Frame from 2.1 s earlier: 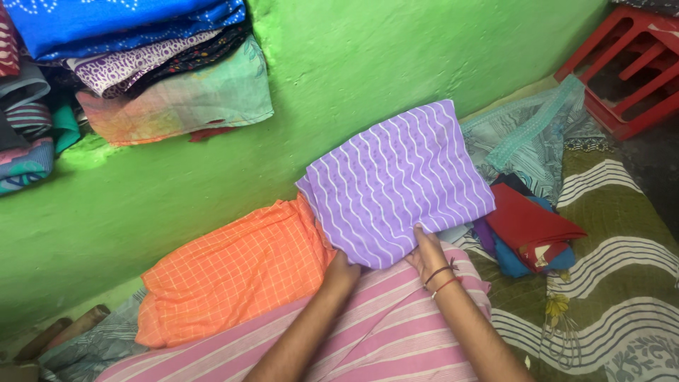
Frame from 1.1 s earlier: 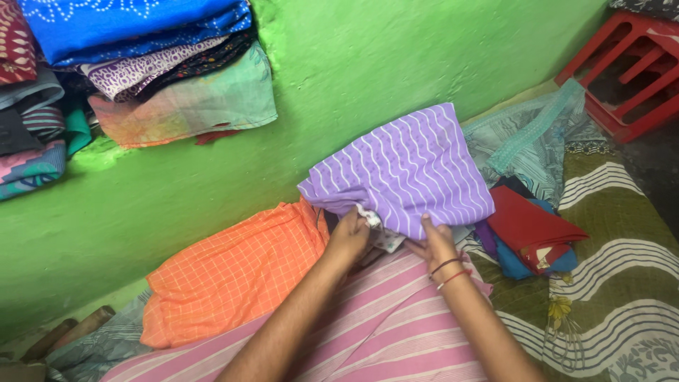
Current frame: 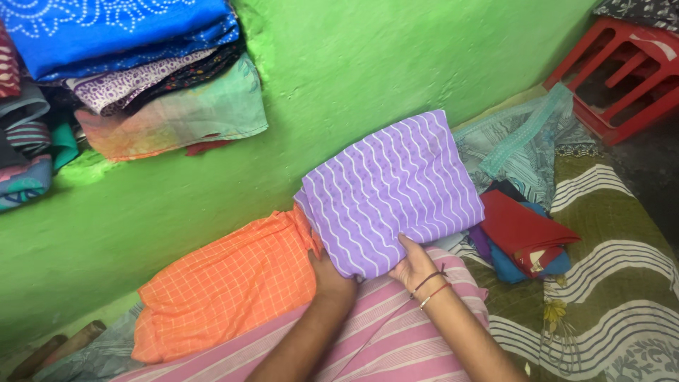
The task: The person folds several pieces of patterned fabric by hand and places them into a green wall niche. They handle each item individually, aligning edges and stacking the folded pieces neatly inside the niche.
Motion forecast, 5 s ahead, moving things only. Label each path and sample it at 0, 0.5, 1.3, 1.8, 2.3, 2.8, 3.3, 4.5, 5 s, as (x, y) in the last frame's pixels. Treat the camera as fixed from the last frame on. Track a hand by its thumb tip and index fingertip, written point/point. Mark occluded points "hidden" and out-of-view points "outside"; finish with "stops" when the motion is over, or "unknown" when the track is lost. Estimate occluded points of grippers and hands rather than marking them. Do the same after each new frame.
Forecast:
purple fabric with white wavy stripes: (389, 193) (393, 181) (390, 190) (395, 182) (400, 174) stops
left hand: (359, 268)/(356, 243) (364, 222)/(376, 224) (376, 260)/(366, 227) (393, 267)/(388, 221) (361, 214)/(356, 181) (352, 206)/(360, 180) (357, 218)/(362, 182) (376, 220)/(369, 175) (368, 205)/(369, 176)
right hand: (399, 234)/(385, 233) (411, 216)/(394, 217) (409, 214)/(388, 212) (406, 217)/(400, 217) (413, 203)/(401, 211) (408, 195)/(395, 206) (406, 199)/(403, 213) (419, 192)/(410, 202) (417, 218)/(400, 215)

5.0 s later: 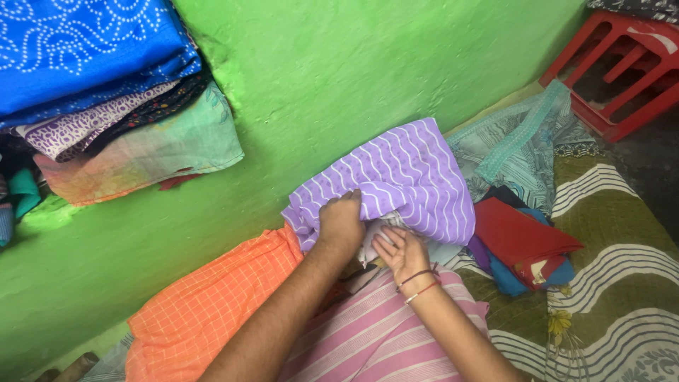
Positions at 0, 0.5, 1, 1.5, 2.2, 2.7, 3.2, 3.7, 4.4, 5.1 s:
purple fabric with white wavy stripes: (386, 184) (384, 190) (378, 187) (382, 188) (380, 186) (379, 192) (387, 221) (391, 225) stops
left hand: (355, 221)/(355, 191) (361, 237)/(362, 204) (354, 243)/(357, 204) (380, 248)/(365, 211) (361, 253)/(363, 213) (358, 257)/(362, 224) (367, 264)/(361, 255) (360, 188)/(345, 161) (365, 211)/(361, 198) (369, 192)/(360, 191)
right hand: (408, 230)/(391, 227) (412, 214)/(398, 210) (406, 208)/(391, 207) (407, 202)/(397, 197) (397, 205)/(389, 194) (390, 199)/(394, 196) (411, 228)/(405, 223) (408, 231)/(404, 223) stops

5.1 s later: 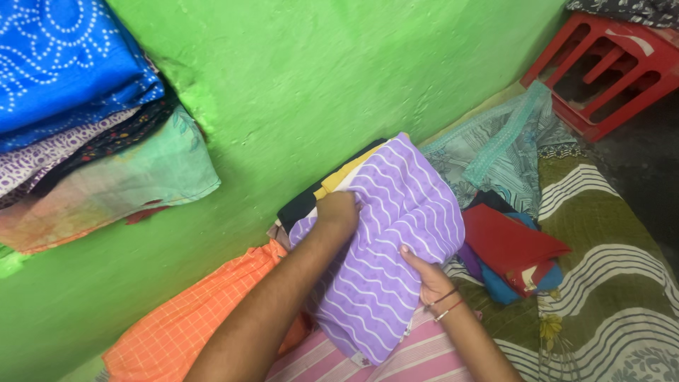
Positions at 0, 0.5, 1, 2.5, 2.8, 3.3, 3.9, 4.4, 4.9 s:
purple fabric with white wavy stripes: (382, 246) (386, 254) (395, 258) (395, 268) (392, 267) (395, 274) (369, 261) (250, 236) (18, 216)
left hand: (359, 206)/(350, 205) (335, 233)/(344, 218) (328, 262)/(338, 261) (367, 253)/(355, 259) (365, 247)/(353, 255) (364, 268)/(357, 262) (324, 288)/(327, 259) (173, 308)/(172, 259) outside
right hand: (401, 251)/(394, 242) (401, 256)/(401, 233) (428, 277)/(419, 228) (412, 253)/(415, 233) (405, 249)/(406, 236) (408, 257)/(411, 232) (401, 265)/(401, 230) (320, 248)/(322, 196) (134, 217)/(139, 132)

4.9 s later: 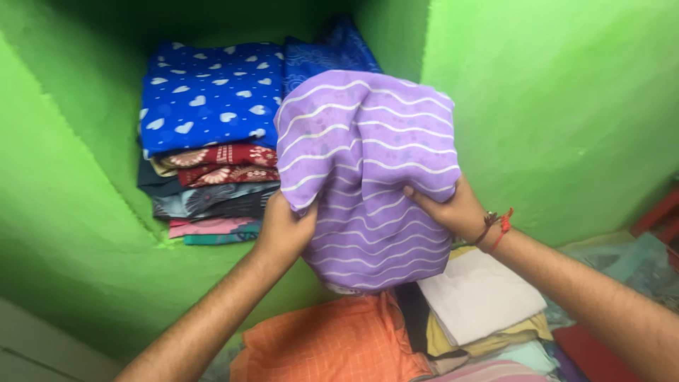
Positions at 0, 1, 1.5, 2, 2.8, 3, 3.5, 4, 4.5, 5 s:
purple fabric with white wavy stripes: (368, 177) (326, 125) (324, 128) (344, 120) (329, 116) (322, 110) (320, 107) (323, 86) (321, 75) (312, 93)
left hand: (317, 194)/(322, 176) (269, 80)/(259, 69) (274, 90)/(262, 76) (275, 94)/(260, 80) (271, 81)/(251, 53) (259, 90)/(242, 68) (234, 140)/(226, 113) (231, 143)/(226, 117) (226, 145)/(222, 118) (224, 146)/(220, 119)
right hand: (407, 191)/(413, 158) (352, 85)/(360, 66) (338, 96)/(332, 80) (322, 68)/(326, 52) (320, 178)/(303, 143) (329, 167)/(302, 133) (330, 148)/(301, 119) (335, 84)/(311, 60) (334, 72)/(317, 46) (267, 136)/(259, 127)

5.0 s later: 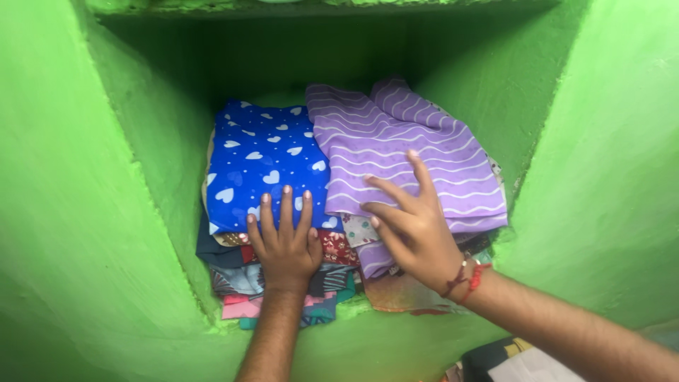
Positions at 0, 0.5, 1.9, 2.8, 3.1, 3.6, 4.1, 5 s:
purple fabric with white wavy stripes: (408, 167) (413, 167) (411, 157) (398, 153) (398, 153) (398, 153) (398, 153) hidden
left hand: (312, 224)/(307, 193) (312, 225)/(308, 194) (303, 221)/(298, 189) (301, 232)/(298, 201) (302, 260)/(298, 229) (314, 332)/(306, 292) outside/(333, 348) outside
right hand: (376, 221)/(367, 210) (356, 175)/(331, 145) (401, 215)/(398, 177) (424, 255)/(426, 221) (468, 281)/(462, 246) (513, 333)/(498, 309) outside/(526, 363) outside

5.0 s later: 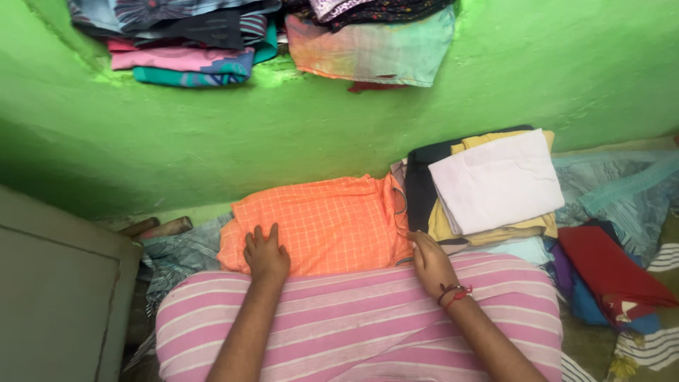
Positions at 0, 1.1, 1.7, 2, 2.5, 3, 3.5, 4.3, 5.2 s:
left hand: (284, 247)/(275, 219) (369, 222)/(374, 190) (341, 243)/(341, 212) (334, 260)/(331, 229) (338, 274)/(350, 236) (336, 263)/(346, 232) (346, 277)/(346, 233) (343, 251)/(338, 225) (341, 240)/(342, 226)
right hand: (415, 244)/(409, 236) (493, 234)/(477, 229) (456, 241)/(444, 235) (411, 242)/(405, 238) (387, 270)/(384, 273) (389, 275)/(386, 277) (385, 271)/(379, 263) (375, 234)/(367, 231) (364, 258)/(359, 253)

